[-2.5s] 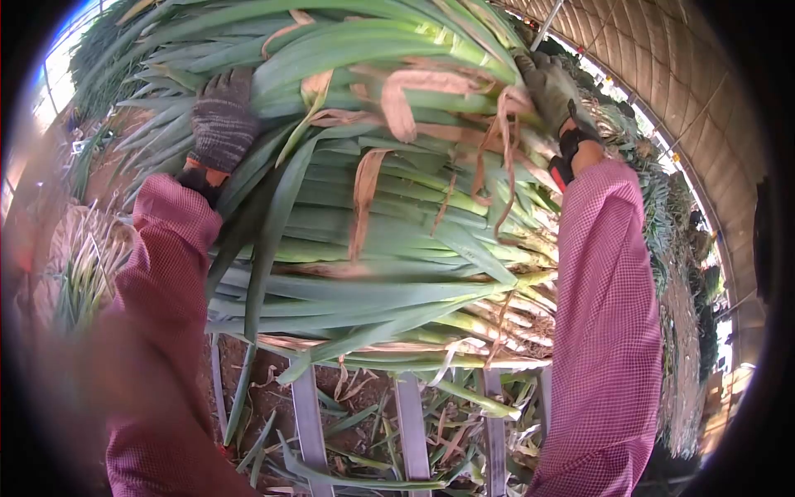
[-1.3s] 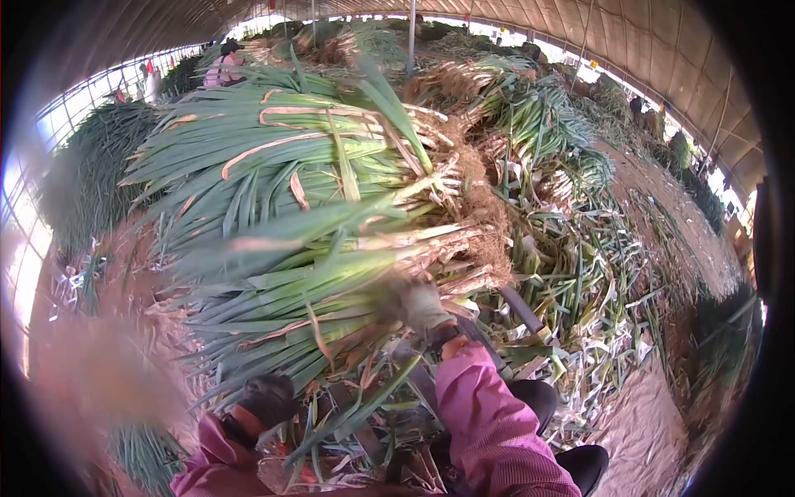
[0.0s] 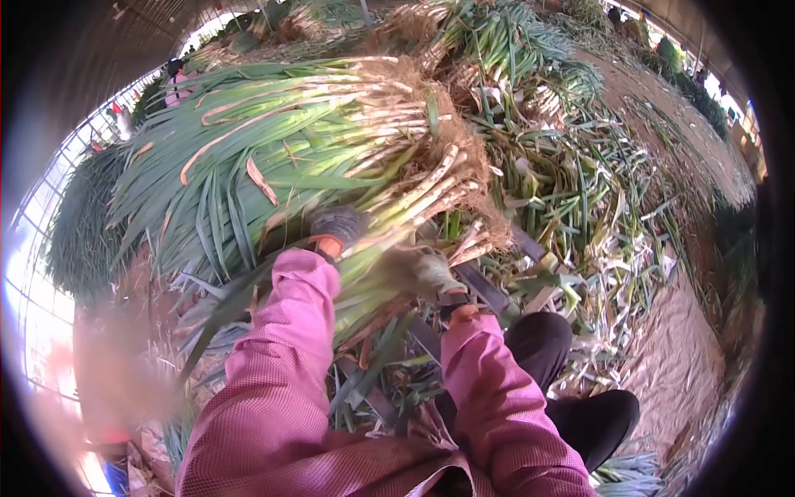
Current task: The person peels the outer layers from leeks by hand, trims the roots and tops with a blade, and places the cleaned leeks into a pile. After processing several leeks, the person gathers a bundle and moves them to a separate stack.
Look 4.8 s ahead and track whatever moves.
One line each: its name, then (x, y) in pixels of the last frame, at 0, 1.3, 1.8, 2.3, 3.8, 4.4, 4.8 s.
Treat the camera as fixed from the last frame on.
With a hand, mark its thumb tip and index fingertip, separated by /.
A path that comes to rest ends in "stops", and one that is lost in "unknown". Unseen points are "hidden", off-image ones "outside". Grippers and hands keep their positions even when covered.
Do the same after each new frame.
small bunch of unpeeled leeks: (366, 248) (379, 279) stops
long-handled trimming knife: hidden (545, 435) (583, 412) (461, 381) (454, 376) (441, 378) (439, 378)
single leek: hidden hidden hidden hidden (432, 328) (445, 316) (450, 321)
loose green leek leaf: hidden (435, 341) (585, 241) hidden hidden hidden hidden
left hand: (367, 216)/(350, 221) (424, 364)/(425, 348) (609, 352)/(599, 294) (444, 382)/(459, 372) (423, 349)/(418, 335) (440, 328)/(432, 308) (441, 333)/(435, 318)
right hand: (397, 274)/(396, 261) (555, 439)/(555, 437) (548, 447)/(568, 438) (422, 418)/(436, 374) (419, 414)/(423, 399) (413, 406)/(419, 393) (412, 411)/(420, 392)

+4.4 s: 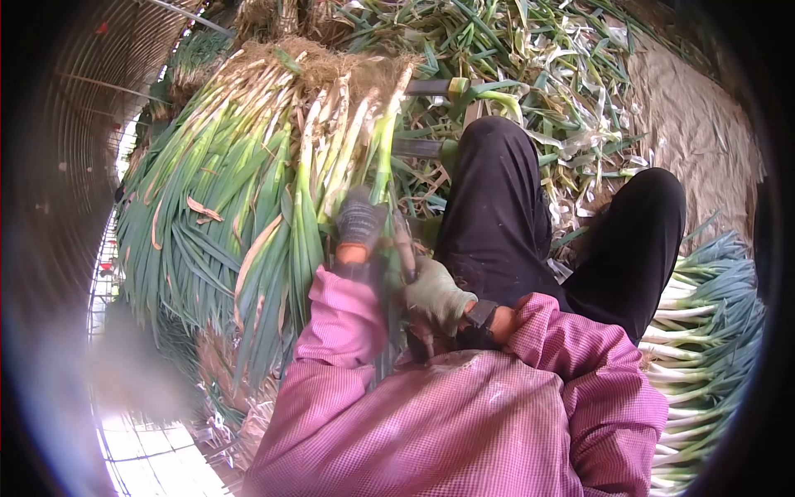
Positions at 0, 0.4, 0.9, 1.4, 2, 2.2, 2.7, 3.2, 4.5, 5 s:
long-handled trimming knife: (404, 246) (398, 246) (402, 222) (396, 200) (395, 162) (400, 168) (414, 202) (434, 175) (382, 241) (381, 255)
single leek: (383, 193) (386, 192) (382, 196) (382, 216) (378, 200) (379, 204) (384, 212) (378, 227) (351, 203) (358, 200)
left hand: (384, 204)/(368, 193) (383, 207)/(372, 199) (383, 231)/(375, 219) (389, 270)/(386, 264) (395, 250)/(383, 223) (386, 255)/(381, 235) (388, 242)/(388, 235) (409, 283)/(401, 269) (366, 199)/(343, 197) (371, 201)/(357, 180)
right hand: (390, 287)/(397, 274) (388, 292)/(394, 270) (391, 262)/(399, 249) (387, 238)/(389, 236) (383, 191)/(390, 180) (386, 199)/(393, 188) (387, 254)/(400, 241) (401, 215)/(406, 201) (377, 299)/(386, 277) (381, 314)/(388, 293)

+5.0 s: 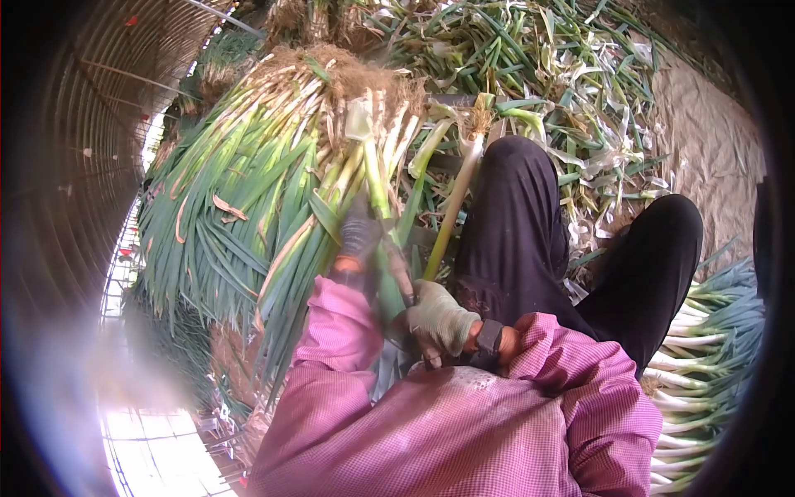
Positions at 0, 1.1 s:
long-handled trimming knife: (399, 267) (389, 213)
single leek: (381, 211) (373, 238)
left hand: (394, 213)/(381, 191) (400, 287)/(389, 270)
right hand: (394, 324)/(403, 305) (377, 256)/(385, 247)

